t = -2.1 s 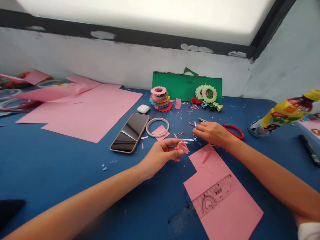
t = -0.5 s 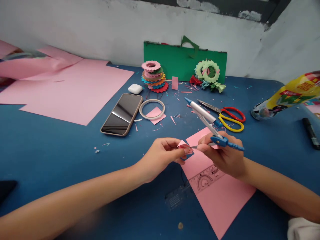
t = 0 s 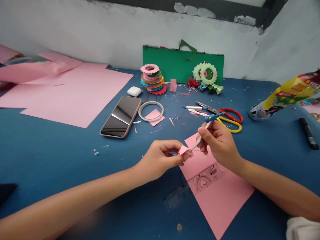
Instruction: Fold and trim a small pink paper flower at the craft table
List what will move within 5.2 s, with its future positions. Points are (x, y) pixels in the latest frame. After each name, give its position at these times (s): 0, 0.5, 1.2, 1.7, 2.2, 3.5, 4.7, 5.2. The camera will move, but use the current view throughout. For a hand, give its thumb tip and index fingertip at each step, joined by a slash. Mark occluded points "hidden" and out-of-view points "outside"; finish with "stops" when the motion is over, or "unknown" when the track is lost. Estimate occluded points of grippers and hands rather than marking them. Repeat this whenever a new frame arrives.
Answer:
small folded pink paper flower: (186, 152) (184, 148) (184, 149) (184, 149) (182, 148) (182, 147) (181, 147) (184, 148)
blue and white drawing compass: (205, 120) (212, 120) (215, 128) (216, 134) (216, 143) (210, 156) (210, 165) (209, 168)
right hand: (200, 129)/(202, 134) (201, 136)/(204, 141) (200, 145)/(201, 146) (201, 149)/(203, 152) (198, 155)/(200, 158) (195, 161)/(188, 164) (192, 169)/(191, 169) (191, 167)/(194, 167)

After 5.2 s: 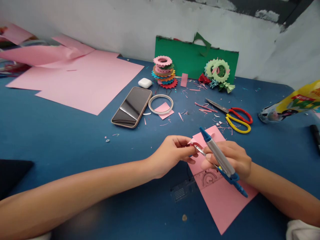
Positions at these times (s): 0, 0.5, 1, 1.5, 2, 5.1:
small folded pink paper flower: (194, 143) (194, 144) (193, 144) (193, 144) (194, 145) (193, 150)
left hand: (199, 150)/(201, 152) (198, 150)/(201, 152) (199, 151)/(201, 152) (200, 151)/(201, 152) (199, 153)/(200, 154) (199, 143)/(198, 147)

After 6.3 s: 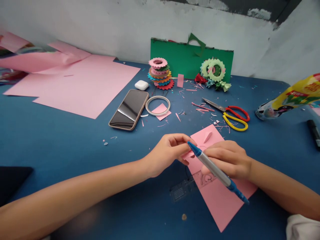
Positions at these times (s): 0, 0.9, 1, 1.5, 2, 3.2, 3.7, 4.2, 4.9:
small folded pink paper flower: (190, 153) (191, 150) (192, 149) (192, 139) (189, 138) (195, 128) (191, 130) (197, 141) (198, 145)
blue and white drawing compass: hidden (232, 120) (229, 121) (209, 140) (208, 145) (211, 133) (212, 136) (242, 127) (234, 142)
left hand: (195, 145)/(196, 147) (194, 145)/(195, 147) (194, 144)/(195, 145) (191, 137)/(191, 135) (188, 137)/(188, 132) (190, 131)/(192, 124) (191, 133)/(191, 126) (195, 143)/(198, 135) (197, 148)/(200, 137)

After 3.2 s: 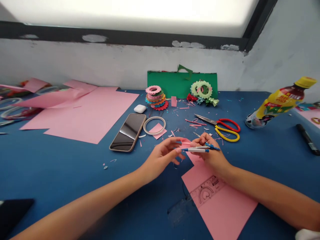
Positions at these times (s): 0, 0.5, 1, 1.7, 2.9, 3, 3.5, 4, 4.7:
small folded pink paper flower: (187, 144) (183, 147) (190, 157) (190, 161) (188, 161) (187, 161) (187, 161) (185, 162) (186, 167)
blue and white drawing compass: (202, 147) (202, 151) (222, 141) (217, 156) (209, 149) (209, 148) (213, 147) (209, 161) (205, 158)
left hand: (181, 148)/(184, 141) (184, 149)/(184, 142) (188, 159)/(191, 151) (189, 163)/(192, 153) (187, 158)/(191, 155) (187, 158)/(190, 155) (186, 157)/(190, 156) (187, 158)/(190, 156) (189, 163)/(191, 165)
right hand: (192, 147)/(203, 143) (193, 145)/(200, 145) (210, 144)/(198, 158) (197, 159)/(196, 168) (188, 161)/(190, 161) (189, 160)/(189, 161) (192, 158)/(192, 159) (191, 167)/(188, 168) (195, 172)/(194, 176)

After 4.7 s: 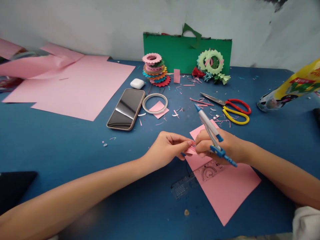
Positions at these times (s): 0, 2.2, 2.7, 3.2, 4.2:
small folded pink paper flower: (191, 148) (191, 136) (189, 134) (190, 140) (188, 134)
blue and white drawing compass: (214, 139) (214, 115) stops
small pink paper petal: hidden (210, 134) (208, 134) (204, 136) (200, 135)
left hand: (195, 144)/(196, 146) (192, 141)/(193, 131) (191, 137)/(191, 128) (192, 142)/(193, 137) (190, 134)/(191, 132)

